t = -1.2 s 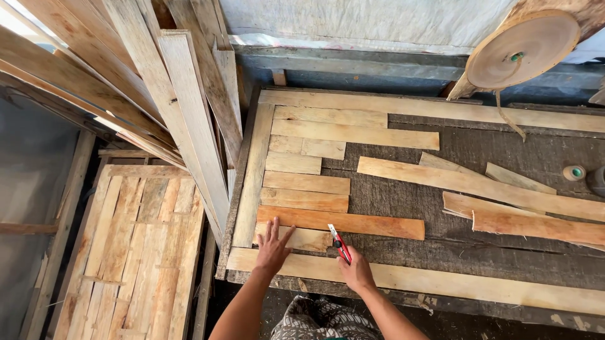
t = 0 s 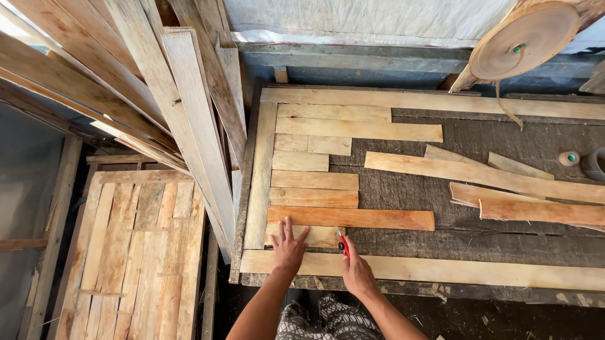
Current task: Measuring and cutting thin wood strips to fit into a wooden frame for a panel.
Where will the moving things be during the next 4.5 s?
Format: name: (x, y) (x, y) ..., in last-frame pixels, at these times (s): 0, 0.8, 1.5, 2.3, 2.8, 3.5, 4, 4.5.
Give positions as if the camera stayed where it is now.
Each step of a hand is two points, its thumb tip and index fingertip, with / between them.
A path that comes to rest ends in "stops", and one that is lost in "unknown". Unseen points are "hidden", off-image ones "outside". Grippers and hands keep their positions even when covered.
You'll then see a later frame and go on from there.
red utility knife: (343, 246) (326, 245) (325, 244) (324, 260) (332, 254) (324, 244) (324, 242) (324, 260)
right hand: (346, 258)/(349, 238) (327, 258)/(334, 232) (326, 257)/(332, 232) (322, 279)/(333, 249) (331, 268)/(342, 242) (325, 256)/(332, 233) (325, 256)/(330, 230) (324, 278)/(331, 249)

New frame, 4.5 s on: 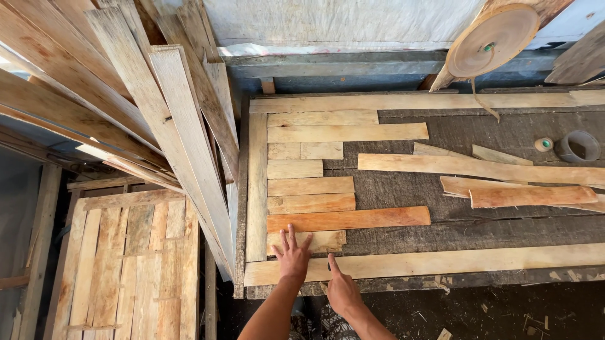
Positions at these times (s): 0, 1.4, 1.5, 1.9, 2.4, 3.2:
red utility knife: (329, 265) (328, 249) (328, 248) (329, 248) (327, 248) (332, 265)
right hand: (332, 284)/(335, 254) (331, 261)/(335, 236) (331, 259)/(335, 235) (331, 260)/(335, 236) (329, 260)/(333, 235) (334, 277)/(337, 253)

